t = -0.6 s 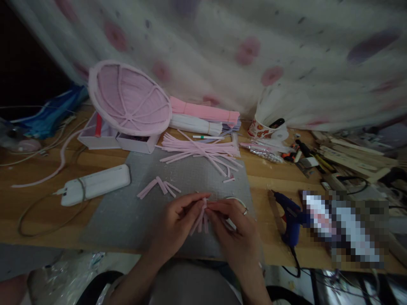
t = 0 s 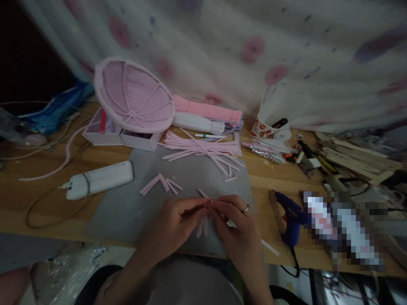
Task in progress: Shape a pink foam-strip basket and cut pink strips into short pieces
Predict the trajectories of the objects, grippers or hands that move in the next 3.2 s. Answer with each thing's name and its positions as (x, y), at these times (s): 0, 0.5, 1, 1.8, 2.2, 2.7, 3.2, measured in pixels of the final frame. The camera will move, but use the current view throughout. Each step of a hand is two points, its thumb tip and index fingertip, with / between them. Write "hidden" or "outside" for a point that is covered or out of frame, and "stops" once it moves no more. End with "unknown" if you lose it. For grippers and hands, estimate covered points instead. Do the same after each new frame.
small bunch of folded pink strips: (204, 219) (196, 197) (192, 194) (196, 195) (197, 189) (192, 196) (192, 187)
left hand: (208, 209)/(216, 202) (194, 185)/(195, 185) (186, 185)/(188, 184) (192, 187)/(194, 186) (199, 179)/(198, 176) (195, 186)/(192, 177) (182, 179)/(183, 177)
right hand: (213, 207)/(208, 209) (208, 206)/(201, 202) (195, 208)/(191, 196) (193, 202)/(189, 206) (193, 198)/(189, 208) (193, 205)/(191, 222) (201, 196)/(193, 192)

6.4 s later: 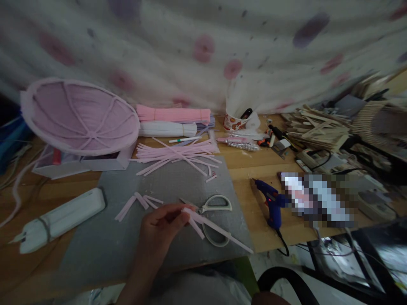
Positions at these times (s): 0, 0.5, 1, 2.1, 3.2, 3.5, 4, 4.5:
small bunch of folded pink strips: (194, 220) (193, 220) (190, 220) (175, 216) (168, 217) (168, 218) (174, 217) (174, 221)
left hand: (188, 212)/(188, 208) (188, 216)/(190, 210) (188, 219)/(189, 216) (170, 207)/(170, 205) (168, 212)/(164, 206) (172, 216)/(168, 204) (167, 212)/(163, 196) (172, 219)/(173, 213)

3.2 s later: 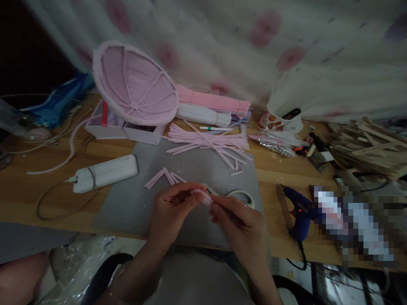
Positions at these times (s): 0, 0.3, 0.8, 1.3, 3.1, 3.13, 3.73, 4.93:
white-handled scissors: (230, 201) (230, 201) (230, 201) (230, 201) (229, 218) (225, 215) (221, 210) (226, 210)
small bunch of folded pink strips: (203, 197) (205, 197) (209, 198) (205, 202) (197, 183) (200, 184) (206, 191) (183, 180)
long pink strip: hidden hidden hidden hidden (261, 162) (264, 164) (270, 183) (235, 175)
left hand: (204, 192)/(201, 186) (208, 197)/(210, 185) (204, 192)/(204, 176) (204, 200)/(207, 195) (196, 181)/(194, 185) (198, 182)/(196, 186) (208, 190)/(204, 194) (181, 178)/(179, 179)
right hand: (214, 206)/(207, 200) (213, 207)/(208, 203) (217, 199)/(210, 204) (212, 202)/(207, 208) (225, 227)/(216, 205) (223, 239)/(215, 202) (216, 224)/(213, 197) (217, 224)/(213, 191)

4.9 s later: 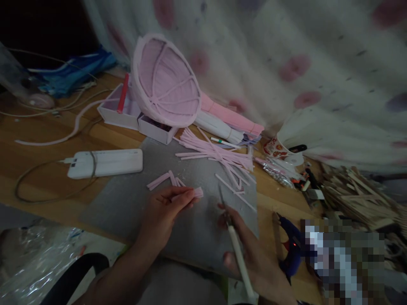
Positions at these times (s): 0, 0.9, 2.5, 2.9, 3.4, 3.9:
white-handled scissors: (232, 233) (223, 226) stops
small bunch of folded pink strips: (197, 193) (215, 219) (213, 220) (217, 221) (208, 223) (213, 224)
left hand: (198, 191)/(192, 190) (219, 221)/(216, 219) (217, 222)/(214, 222) (222, 223)/(215, 224) (215, 222)/(207, 225) (222, 226)/(210, 223)
right hand: (220, 246)/(219, 208) (226, 233)/(221, 234) (346, 265)/(352, 255) unknown

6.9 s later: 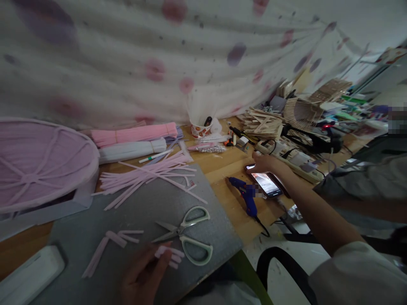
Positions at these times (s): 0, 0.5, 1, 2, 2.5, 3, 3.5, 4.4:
small bunch of folded pink strips: (170, 255) (175, 256) (181, 254) (166, 244) (106, 300) (152, 257) (166, 255) (165, 255)
left hand: (172, 251)/(170, 247) (176, 249)/(174, 246) (180, 243)/(176, 239) (155, 238)/(158, 233) (96, 278)/(97, 271) (152, 253)/(149, 244) (160, 246)/(162, 242) (158, 244)/(165, 244)
right hand: (248, 168)/(251, 162) (249, 167)/(252, 162) (249, 224)/(231, 223) (179, 234)/(171, 245) (155, 244)/(155, 254) (154, 251)/(154, 255) (163, 250)/(158, 260) (165, 253)/(168, 273)

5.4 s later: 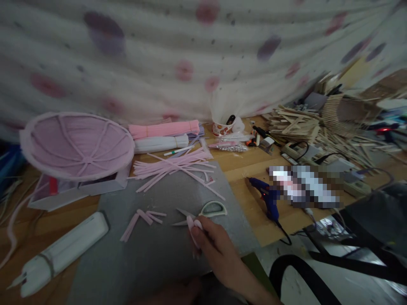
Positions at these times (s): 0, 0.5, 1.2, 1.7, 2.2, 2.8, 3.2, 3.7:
small bunch of folded pink strips: (194, 228) (193, 232) (184, 243) (182, 243) (188, 262) (187, 267) (197, 263) hidden
right hand: (191, 225)/(195, 247) (191, 231)/(194, 252) (182, 248)/(178, 256) (188, 235)/(189, 251) (184, 252)/(193, 269) (178, 258)/(175, 237) (282, 228)/(261, 228) unknown

